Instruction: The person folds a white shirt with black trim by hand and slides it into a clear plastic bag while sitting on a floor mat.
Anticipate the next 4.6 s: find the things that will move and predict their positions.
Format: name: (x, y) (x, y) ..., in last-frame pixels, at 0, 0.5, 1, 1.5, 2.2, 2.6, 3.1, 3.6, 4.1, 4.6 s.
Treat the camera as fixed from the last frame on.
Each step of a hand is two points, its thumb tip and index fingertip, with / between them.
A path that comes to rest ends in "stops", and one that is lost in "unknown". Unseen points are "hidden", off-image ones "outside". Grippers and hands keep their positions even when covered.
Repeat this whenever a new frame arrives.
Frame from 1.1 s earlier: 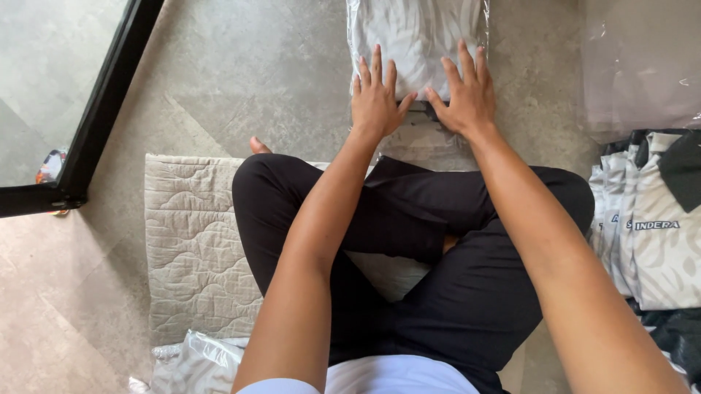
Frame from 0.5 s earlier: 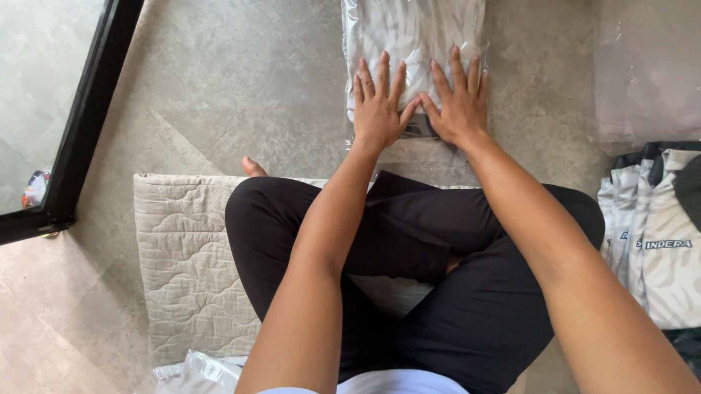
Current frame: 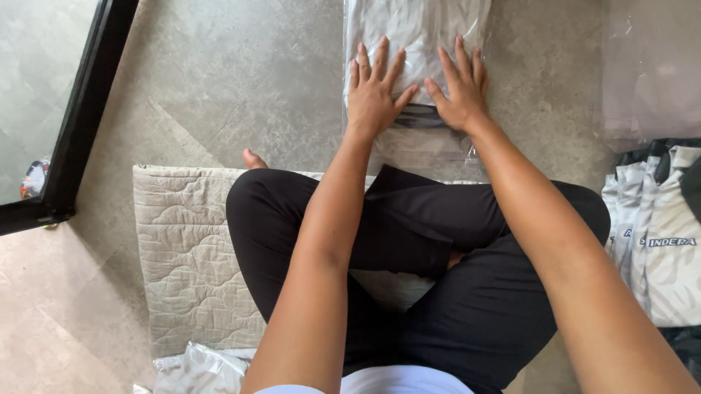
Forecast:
clear plastic bag with folded white shirt: (415, 63) (412, 65) (407, 66) (406, 69) (407, 80) (407, 81) (404, 77) (404, 77) (407, 43) (409, 43)
left hand: (416, 87)/(402, 48) (391, 98)/(387, 82) (382, 148)/(384, 125) (390, 149)/(393, 143) (396, 125)/(391, 121) (382, 153)/(379, 127) (346, 133)/(360, 115) (337, 129)/(345, 134) (346, 135)/(344, 125) (346, 140)/(344, 123)
right hand: (427, 81)/(439, 46) (470, 88)/(469, 77) (428, 151)/(432, 136) (419, 168)/(432, 140) (441, 143)/(436, 136) (442, 143)/(437, 140) (446, 149)/(433, 145) (447, 141)/(435, 145) (445, 137)/(435, 136) (443, 132)/(439, 137)

